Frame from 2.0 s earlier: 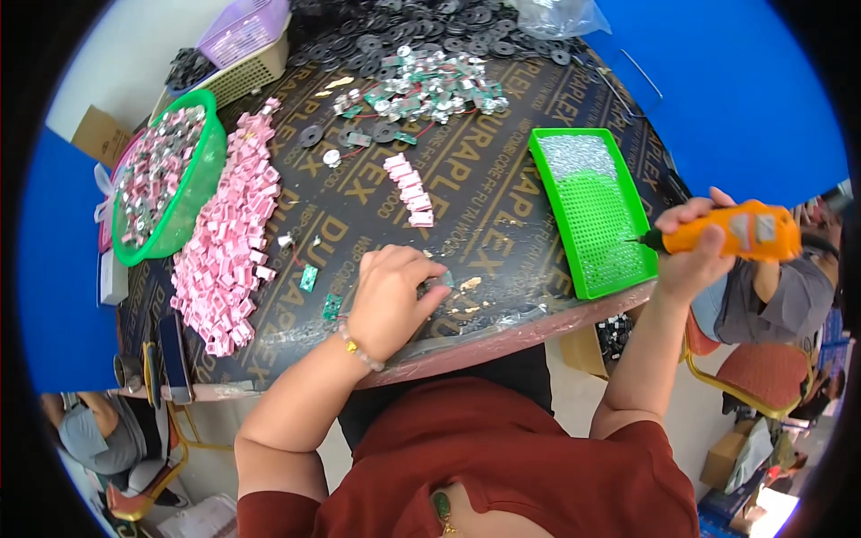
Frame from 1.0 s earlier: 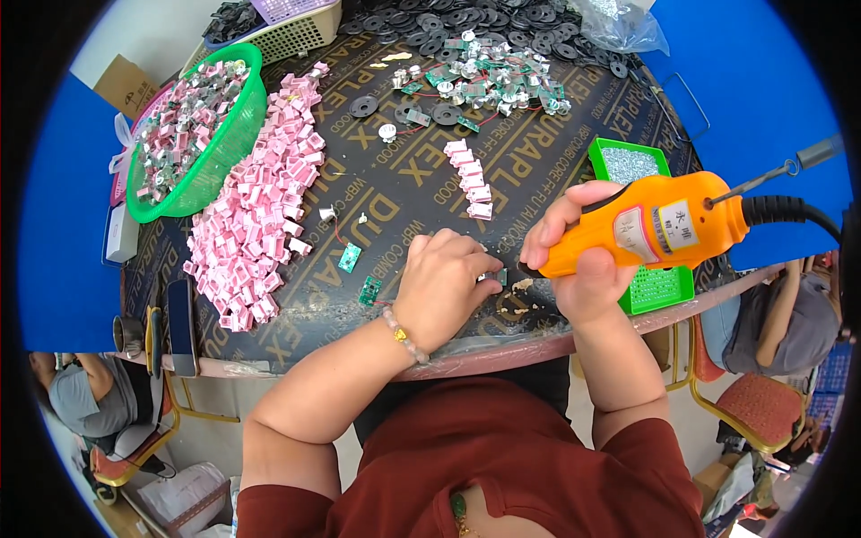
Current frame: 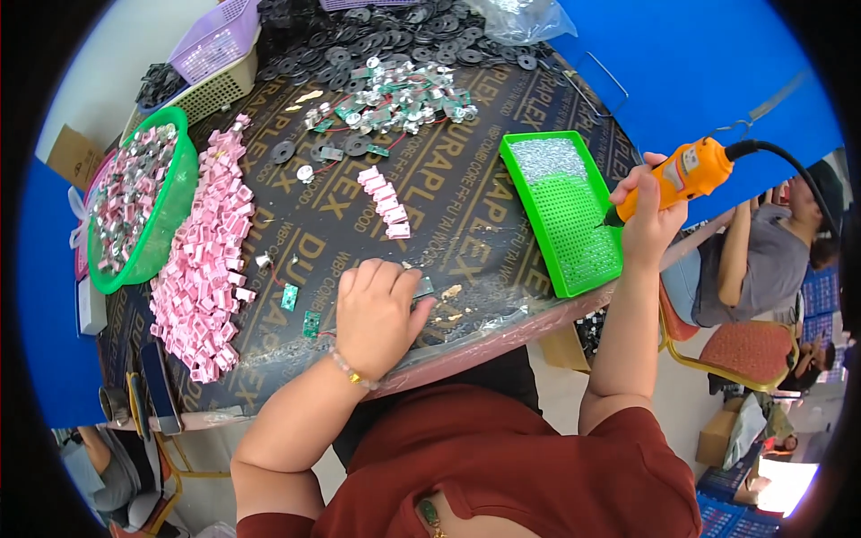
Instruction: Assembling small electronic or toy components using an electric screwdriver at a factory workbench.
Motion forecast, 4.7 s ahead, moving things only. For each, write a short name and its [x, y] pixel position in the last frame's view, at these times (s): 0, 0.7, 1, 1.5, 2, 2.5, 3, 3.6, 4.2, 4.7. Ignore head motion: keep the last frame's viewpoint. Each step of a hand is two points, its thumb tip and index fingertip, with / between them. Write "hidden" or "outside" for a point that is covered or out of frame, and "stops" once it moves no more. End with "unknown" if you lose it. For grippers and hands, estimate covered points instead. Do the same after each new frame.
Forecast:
orange electric screwdriver: [675, 179] [687, 201] [640, 260] [515, 247] [472, 218] [655, 230] [649, 233] [674, 236] [684, 192] [680, 194]
small circuit board assembly in pink housing: [422, 286] [418, 288] [422, 288] [368, 260] [302, 224] [233, 185] hidden hidden hidden hidden
small green circuit board with wired LED: [311, 324] [311, 324] [311, 324] [311, 324] [311, 324] [311, 324] [304, 321] [383, 239] [408, 267] [410, 275]
left hand: [423, 304]/[418, 278] [415, 303]/[413, 279] [417, 301]/[416, 284] [420, 302]/[413, 292] [421, 295]/[412, 281] [233, 210]/[223, 199] [309, 317]/[297, 306] [389, 255]/[376, 244] [408, 277]/[407, 259] [412, 286]/[412, 265]
right hand: [643, 175]/[647, 158] [670, 194]/[667, 174] [642, 308]/[596, 204] [462, 304]/[438, 222] [400, 284]/[404, 230] [658, 258]/[614, 181] [651, 249]/[620, 182] [673, 253]/[647, 191] [662, 185]/[660, 167] [657, 188]/[653, 172]

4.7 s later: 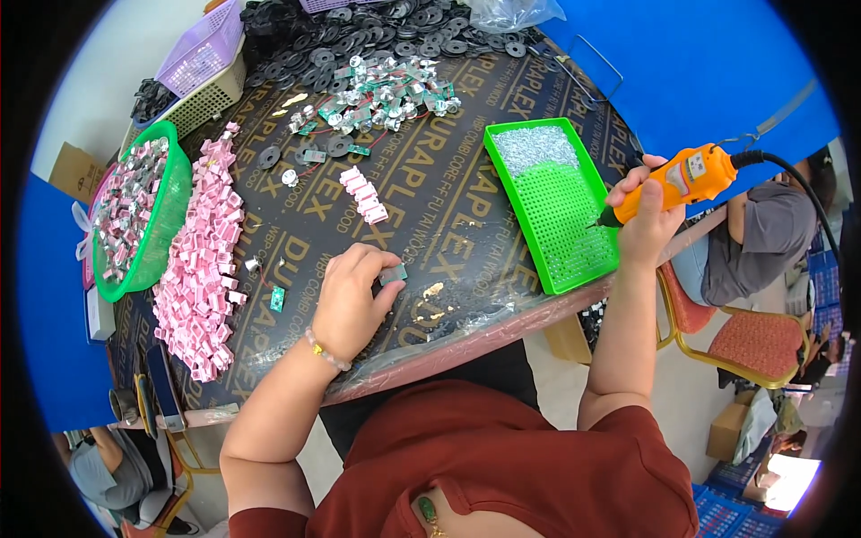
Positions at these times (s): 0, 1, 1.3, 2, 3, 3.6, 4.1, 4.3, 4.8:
orange electric screwdriver: [677, 182] [531, 184] [480, 181] [453, 195] [674, 170] [691, 183] [472, 238] [453, 239] [442, 232]
small green circuit board with wired LED: [393, 274] [392, 277] [392, 277] [395, 277] [400, 278] [399, 280] [402, 282] [402, 282] [257, 235]
left hand: [396, 285]/[394, 264] [398, 290]/[396, 272] [401, 291]/[393, 269] [401, 290]/[389, 274] [405, 292]/[400, 267] [400, 293]/[395, 271] [406, 292]/[399, 276] stops
right hand: [650, 177]/[647, 159] [477, 235]/[461, 151] [407, 237]/[407, 161] [397, 247]/[391, 185] [650, 158]/[649, 148] [675, 174]/[670, 152] [412, 304]/[402, 207] [400, 298]/[393, 216] [387, 282]/[393, 230]

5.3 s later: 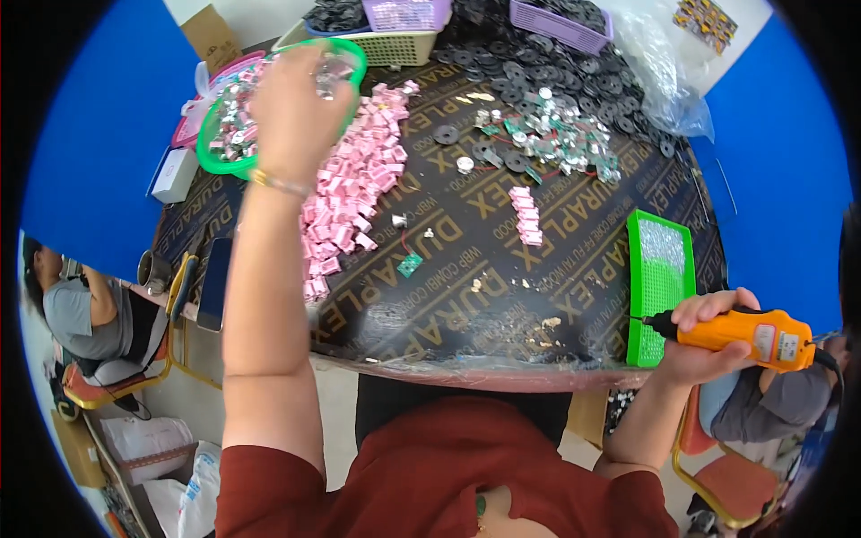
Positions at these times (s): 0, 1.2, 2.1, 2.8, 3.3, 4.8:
orange electric screwdriver: [743, 335] [752, 328] [753, 348] [743, 342] [735, 342] [670, 297]
small circuit board with grey cover and wired LED: [491, 157] [498, 163] [512, 239] [542, 242] hidden [535, 311]
left hand: [358, 87]/[349, 64] [492, 170]/[498, 151] [519, 254]/[522, 231] [539, 247]/[542, 231] [539, 315]/[543, 298] [531, 323]/[534, 308]
right hand: [746, 357]/[741, 284] [748, 332]/[746, 295] [748, 347]/[750, 313] [737, 350]/[737, 302] [729, 356]/[726, 296] [646, 318]/[636, 253]

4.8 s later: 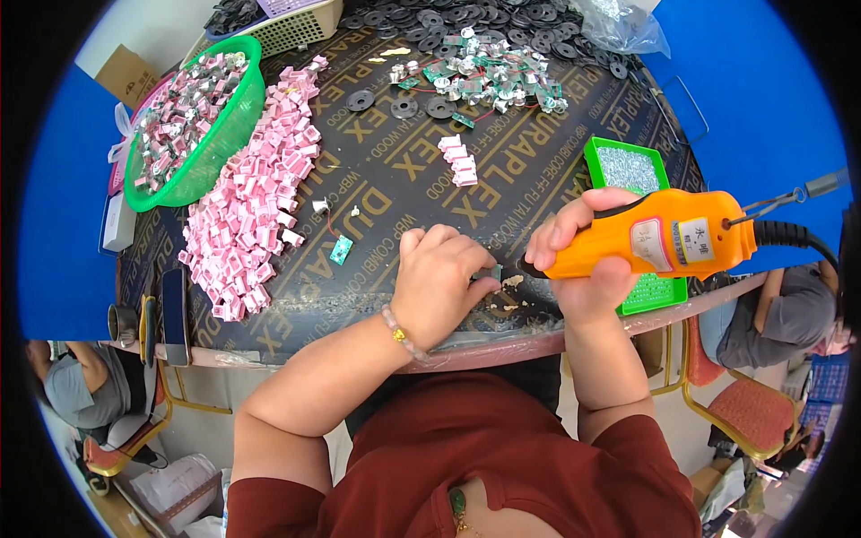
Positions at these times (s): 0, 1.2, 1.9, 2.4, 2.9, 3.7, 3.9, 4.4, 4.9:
orange electric screwdriver: [646, 239] [618, 212] [741, 262] [761, 301] [630, 246] [615, 250] [630, 248] [667, 278] [636, 250]
left hand: [489, 287]/[487, 270] [491, 287]/[490, 267] [484, 283]/[490, 255] [485, 280]/[490, 265] [490, 282]/[489, 265] [489, 282]/[487, 267] [492, 282]/[492, 262] [503, 288]/[505, 275] [491, 285]/[497, 261]
right hand: [616, 273]/[592, 188] [565, 264]/[537, 193] [724, 250]/[723, 231] [758, 318]/[747, 243] [586, 282]/[565, 201] [564, 283]/[552, 206] [587, 281]/[569, 206] [660, 325]/[623, 226] [610, 282]/[582, 205]

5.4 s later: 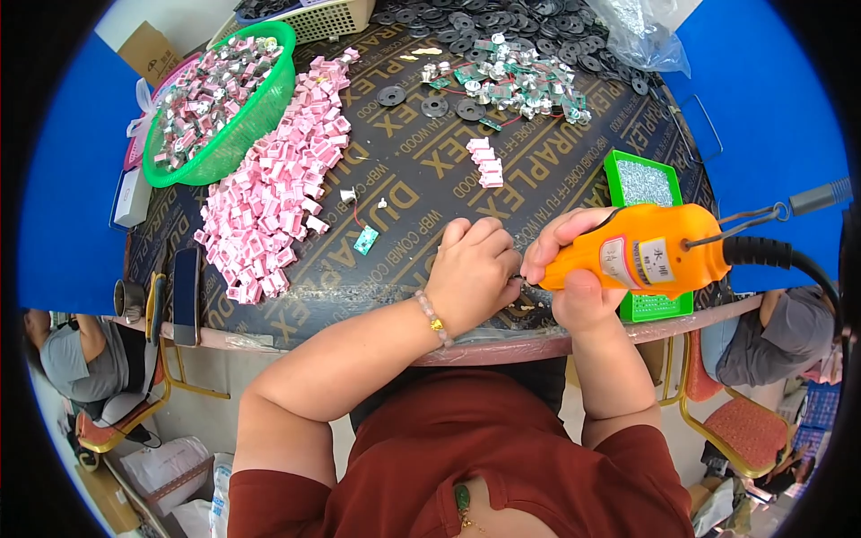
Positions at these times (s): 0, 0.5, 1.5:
orange electric screwdriver: [630, 253] [706, 289] [746, 298]
small circuit board with grey cover and wired LED: [490, 234] [448, 186] hidden
left hand: [514, 282]/[513, 268] [425, 195]/[420, 189] [368, 236]/[374, 229]
right hand: [580, 283]/[567, 225] [701, 323]/[683, 217] [744, 316]/[736, 248]

